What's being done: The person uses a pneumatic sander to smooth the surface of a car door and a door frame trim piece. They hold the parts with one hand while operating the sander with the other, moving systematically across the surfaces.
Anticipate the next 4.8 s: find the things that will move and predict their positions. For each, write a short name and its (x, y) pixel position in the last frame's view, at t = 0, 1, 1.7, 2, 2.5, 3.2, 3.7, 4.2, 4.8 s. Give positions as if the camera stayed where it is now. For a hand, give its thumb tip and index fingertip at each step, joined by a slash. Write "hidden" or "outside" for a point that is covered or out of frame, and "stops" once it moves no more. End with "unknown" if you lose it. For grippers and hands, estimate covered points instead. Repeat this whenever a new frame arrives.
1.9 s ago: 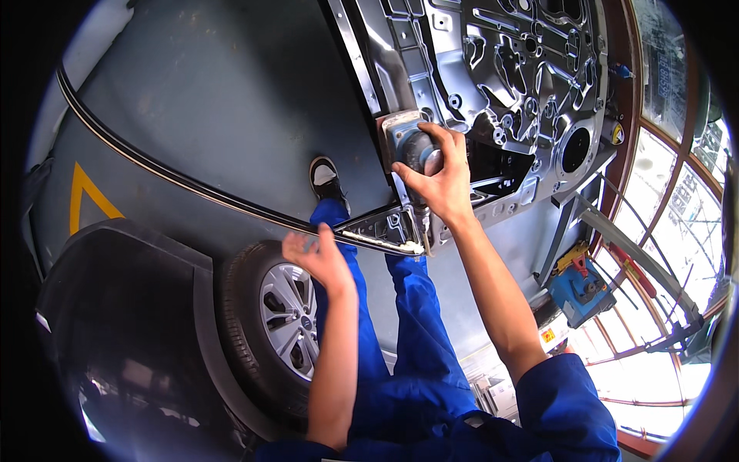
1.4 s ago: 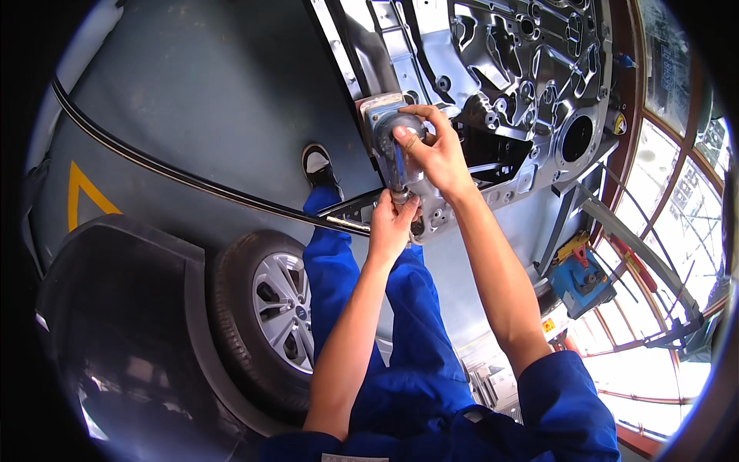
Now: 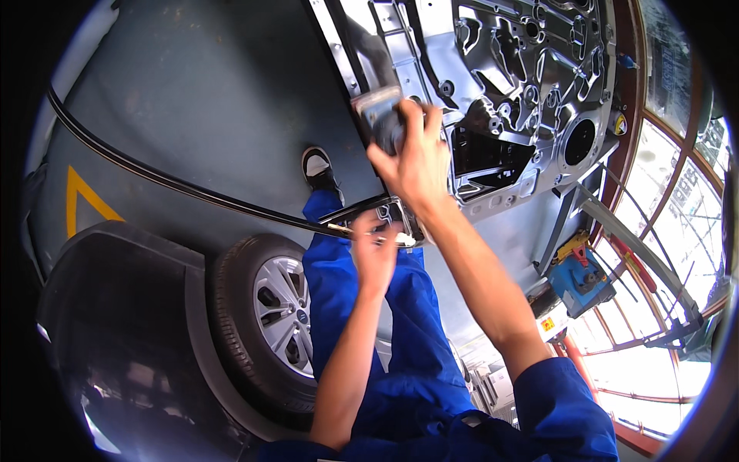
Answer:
blue and grey pneumatic sander: (385, 121) (412, 103) (406, 172) (417, 197) (420, 227) (398, 225) (407, 235) (411, 246) (407, 246)
left hand: (388, 229)/(376, 216) (217, 184)/(215, 182) (217, 178)/(216, 184) (219, 176)/(219, 180) (285, 194)/(282, 197) (281, 200)/(279, 198) stops
right hand: (376, 144)/(403, 100) (392, 127)/(418, 86) (396, 200)/(409, 161) (408, 225)/(418, 192) (408, 248)/(417, 225) (396, 244)/(409, 214) (399, 251)/(415, 223) (405, 257)/(422, 228) (404, 266)/(410, 235)

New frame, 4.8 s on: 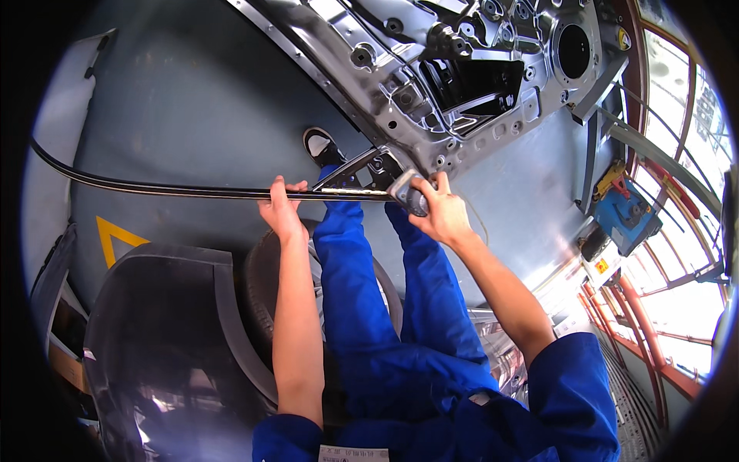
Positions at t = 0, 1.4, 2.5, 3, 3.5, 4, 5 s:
blue and grey pneumatic sander: (412, 194) (355, 210) (333, 203) (110, 154) (270, 195) (208, 171) (226, 176)
left hand: (278, 177)/(279, 180) (246, 209)/(284, 172) (243, 204)/(272, 161) (210, 196)/(240, 159) (204, 208)/(231, 168) (216, 206)/(236, 178) (213, 210)/(227, 180)
right hand: (414, 216)/(413, 182) (364, 234)/(343, 221) (344, 217)/(327, 191) (70, 185)/(54, 150) (285, 208)/(261, 174) (207, 182)/(200, 156) (223, 176)/(219, 162)

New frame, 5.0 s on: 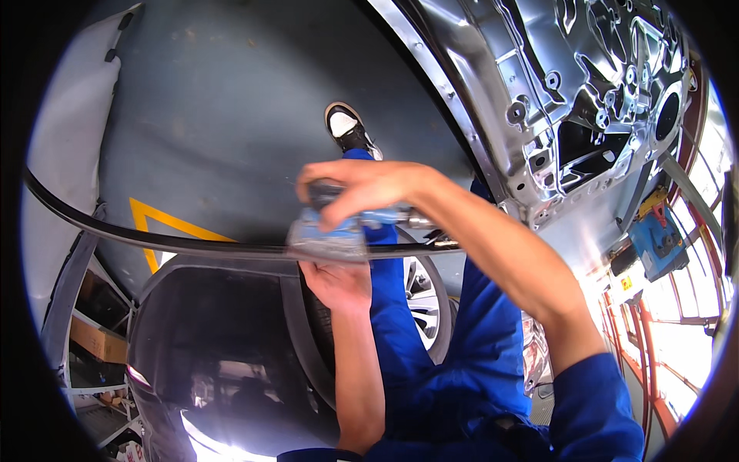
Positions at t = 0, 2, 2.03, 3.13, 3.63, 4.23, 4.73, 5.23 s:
blue and grey pneumatic sander: (329, 225) (508, 247) (510, 247) (506, 245) (420, 256) (158, 214) (121, 200) (128, 203)
left hand: (301, 249)/(319, 216) (317, 232)/(339, 247) (316, 232)/(338, 248) (316, 231)/(335, 245) (268, 229)/(290, 199) (88, 232)/(101, 182) (96, 204)/(106, 172) (105, 214)/(131, 165)
right hand: (330, 231)/(314, 201) (496, 237)/(524, 212) (498, 237)/(526, 213) (495, 237)/(520, 213) (420, 266)/(422, 225) (144, 216)/(152, 175) (109, 198)/(119, 157) (128, 213)/(128, 176)

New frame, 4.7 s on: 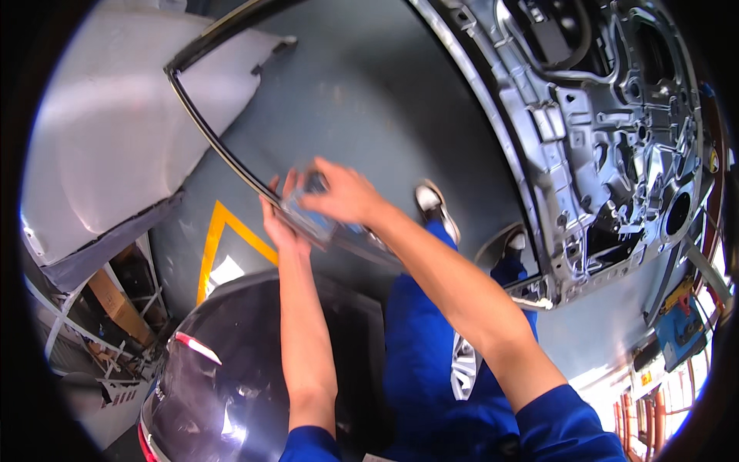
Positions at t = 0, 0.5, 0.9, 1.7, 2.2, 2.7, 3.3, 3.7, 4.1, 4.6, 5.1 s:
blue and grey pneumatic sander: (309, 208) (330, 214) (270, 172) (239, 141) (213, 123) (355, 228) (251, 153) (277, 205) (186, 109) (385, 264) (202, 77)
left hand: (259, 196)/(277, 176) (267, 208)/(305, 184) (271, 212)/(295, 198) (269, 215)/(295, 193) (267, 209)/(292, 190) (264, 210)/(292, 189) (271, 216)/(300, 195) (271, 213)/(308, 183) (281, 204)/(322, 174) (272, 207)/(312, 170) (271, 198)/(313, 163)
right hand: (305, 202)/(312, 176) (331, 221)/(334, 196) (267, 171)/(277, 151) (233, 127)/(243, 120) (208, 104)/(226, 95) (345, 229)/(350, 213) (247, 139)/(258, 131) (283, 228)/(281, 190) (184, 121)/(180, 82) (391, 286)/(382, 261) (145, 91)/(153, 56)

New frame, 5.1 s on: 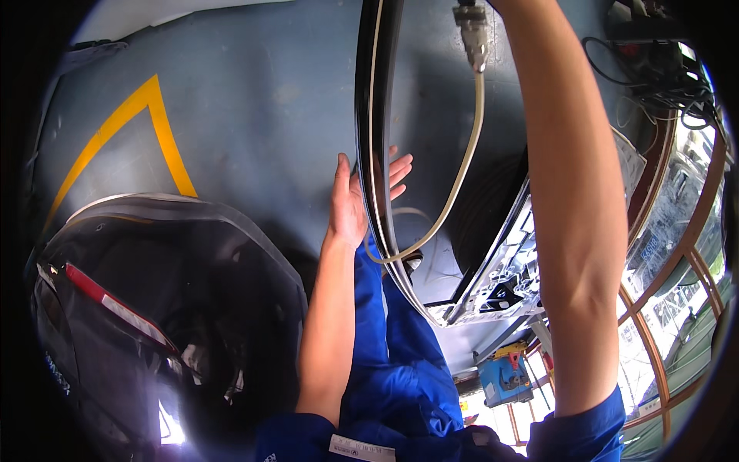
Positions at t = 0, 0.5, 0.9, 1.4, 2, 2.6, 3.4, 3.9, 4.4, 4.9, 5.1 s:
blue and grey pneumatic sander: (469, 14) (403, 193) outside outside outside outside (410, 4) outside (406, 138) (393, 160) (389, 165)
left hand: (337, 154)/(395, 148) (321, 165)/(383, 154) (336, 165)/(399, 160) (337, 174)/(410, 174) (414, 185)/(423, 187) (413, 185)/(421, 187) (417, 186)/(423, 186) (418, 187)/(422, 186) (350, 175)/(423, 172) (351, 174)/(425, 173) (349, 170)/(419, 167)
right hand: outside (393, 213)/(423, 179) unknown

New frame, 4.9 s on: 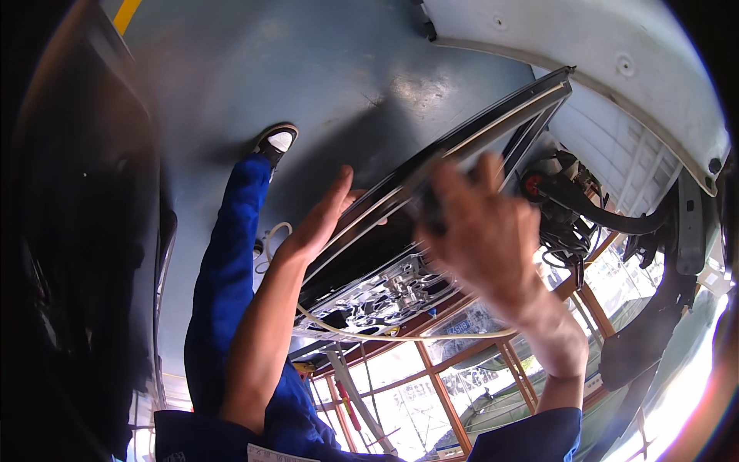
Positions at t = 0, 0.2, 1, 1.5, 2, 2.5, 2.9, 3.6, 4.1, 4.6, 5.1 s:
blue and grey pneumatic sander: (430, 201) (418, 200) (430, 267) (385, 312) (304, 317) (269, 335) (282, 320) (285, 315) (277, 312) (287, 312) (277, 314)
left hand: (344, 168)/(385, 203) (344, 163)/(382, 196) (385, 199)/(381, 197) (350, 161)/(334, 152) (328, 90)/(316, 79) (339, 77)/(322, 73) (339, 103)/(315, 107) (339, 104)/(315, 108) (340, 111)/(315, 114) (339, 114)/(314, 115) (338, 118)/(315, 119)
right hand: (433, 216)/(442, 175) (420, 218)/(431, 181) (425, 283)/(447, 255) (377, 316)/(394, 313) (290, 321)/(309, 317) (260, 341)/(274, 335) (272, 328)/(285, 319) (276, 321)/(290, 315) (261, 321)/(279, 313) (270, 324)/(287, 315) (262, 326)/(276, 317)

